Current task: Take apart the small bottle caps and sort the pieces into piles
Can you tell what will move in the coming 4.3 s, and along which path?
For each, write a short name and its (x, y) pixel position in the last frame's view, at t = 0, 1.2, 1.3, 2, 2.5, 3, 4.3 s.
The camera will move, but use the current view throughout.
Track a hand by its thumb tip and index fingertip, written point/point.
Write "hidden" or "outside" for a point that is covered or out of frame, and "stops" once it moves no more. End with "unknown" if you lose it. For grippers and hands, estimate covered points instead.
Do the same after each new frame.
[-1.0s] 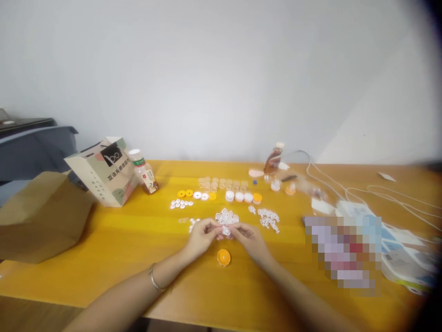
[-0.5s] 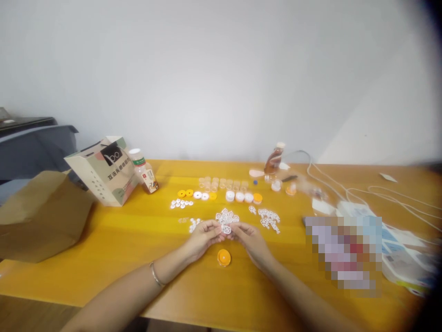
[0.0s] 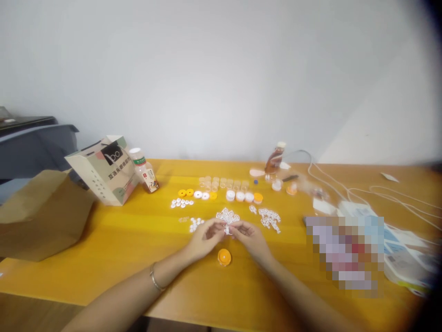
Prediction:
left hand: (227, 233)/(227, 225) (220, 230)/(223, 220) (220, 230)/(223, 219) (222, 234)/(227, 222) (224, 239)/(229, 224) (225, 273)/(221, 246) (225, 265)/(222, 252)
right hand: (229, 228)/(230, 229) (238, 217)/(240, 220) (236, 219)/(238, 221) (234, 222)/(235, 223) (235, 224)/(232, 223) (273, 212)/(272, 214) (228, 262)/(231, 256)

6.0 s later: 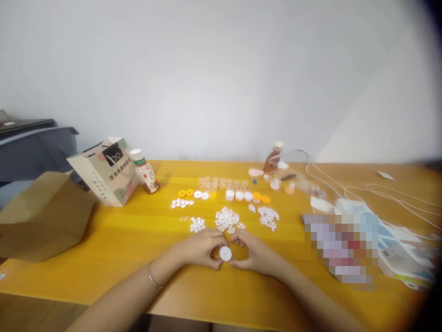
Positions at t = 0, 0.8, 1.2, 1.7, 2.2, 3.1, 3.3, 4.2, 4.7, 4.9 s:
left hand: (220, 262)/(227, 250) (223, 255)/(221, 254) (223, 250)/(220, 250) (197, 219)/(197, 221) (198, 219)/(198, 221) (228, 255)/(231, 256) (229, 253)/(230, 255) (228, 249)/(228, 250) (196, 219)/(195, 223) (197, 221)/(195, 225)
right hand: (233, 259)/(232, 245) (221, 264)/(227, 253) (221, 265)/(228, 252) (221, 264)/(228, 252) (221, 265)/(228, 253) (223, 263)/(229, 252) (227, 257)/(229, 252) stops

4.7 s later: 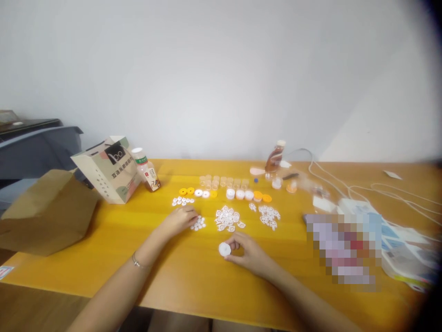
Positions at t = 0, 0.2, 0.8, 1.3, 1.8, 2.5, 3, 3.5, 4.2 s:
left hand: (197, 217)/(195, 221) (197, 219)/(195, 222) (223, 248)/(221, 246) (221, 250)/(220, 249) (223, 246)/(224, 246) (183, 211)/(183, 214) (181, 215)/(180, 220) (221, 245)/(229, 239) (220, 247)/(225, 245)
right hand: (227, 256)/(227, 249) (227, 256)/(227, 249) (227, 256)/(226, 249) (227, 255)/(227, 250) (227, 256)/(226, 249) (228, 256)/(226, 249) (228, 256)/(226, 249) (229, 249)/(228, 240) (227, 254)/(226, 239)

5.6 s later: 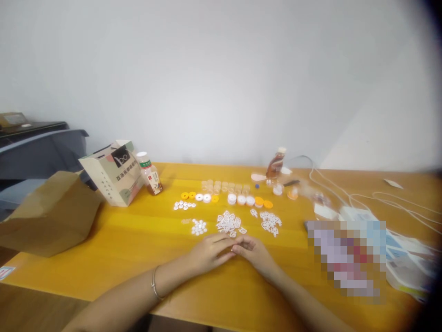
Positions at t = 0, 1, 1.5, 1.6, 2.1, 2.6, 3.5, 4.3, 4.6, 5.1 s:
orange and clear bottle cap: (293, 194) hidden hidden (267, 210) (231, 253) (230, 253) (228, 255) stops
small white plastic valve insert: hidden hidden hidden (270, 207) (233, 250) (231, 251) (230, 250) (229, 254) stops
left hand: (235, 255)/(242, 244) (179, 212)/(179, 215) (178, 210)/(180, 211) (178, 209)/(180, 210) (234, 273)/(229, 255) (232, 266)/(230, 254) (230, 265)/(228, 256) (231, 267)/(229, 254) (231, 267)/(230, 254) (232, 267)/(232, 259)

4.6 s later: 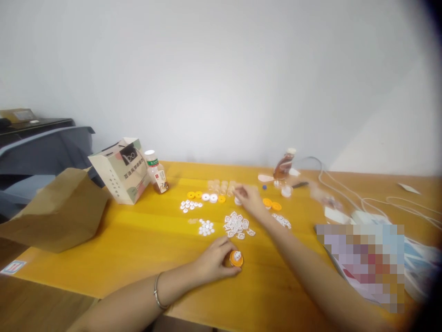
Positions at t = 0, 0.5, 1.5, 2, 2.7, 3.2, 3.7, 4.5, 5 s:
small white plastic valve insert: (237, 255) (239, 258) (249, 228) (239, 226) (238, 232) (239, 231) (239, 229) (233, 229) (229, 224)
left hand: (239, 270)/(239, 257) (241, 270)/(240, 263) (238, 276)/(243, 250) (241, 231)/(242, 224) (236, 236)/(240, 229) (236, 236)/(241, 230) (235, 234)/(237, 225) (231, 233)/(235, 224) (228, 226)/(232, 216)
right hand: (234, 195)/(235, 195) (238, 258)/(235, 260) (250, 233)/(245, 222) (243, 228)/(247, 226) (239, 230)/(235, 230) (242, 228)/(236, 230) (246, 225)/(241, 228) (249, 220)/(252, 227) (243, 226)/(242, 226)

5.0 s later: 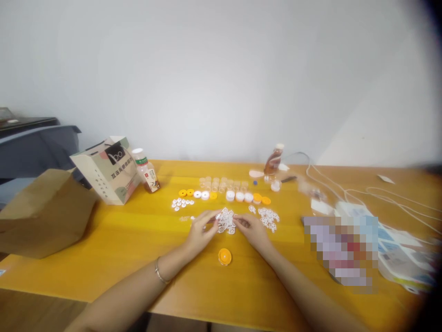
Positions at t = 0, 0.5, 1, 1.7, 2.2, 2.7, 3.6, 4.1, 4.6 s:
small white plastic valve insert: (219, 219) (222, 219) (227, 226) (230, 225) (230, 224) (230, 225) (225, 222) (229, 225) hidden
left hand: (217, 221)/(222, 211) (221, 223)/(225, 213) (224, 225)/(226, 229) (228, 225)/(229, 230) (229, 233)/(230, 223) (223, 232)/(229, 224) (223, 229)/(226, 219) (227, 235)/(230, 223) (222, 274)/(222, 247)
right hand: (233, 220)/(232, 221) (234, 219)/(230, 218) (230, 226)/(227, 226) (232, 220)/(233, 228) (233, 221)/(232, 226) (235, 217)/(237, 223) (234, 221)/(231, 219) (232, 224)/(230, 221) (285, 218)/(285, 216)

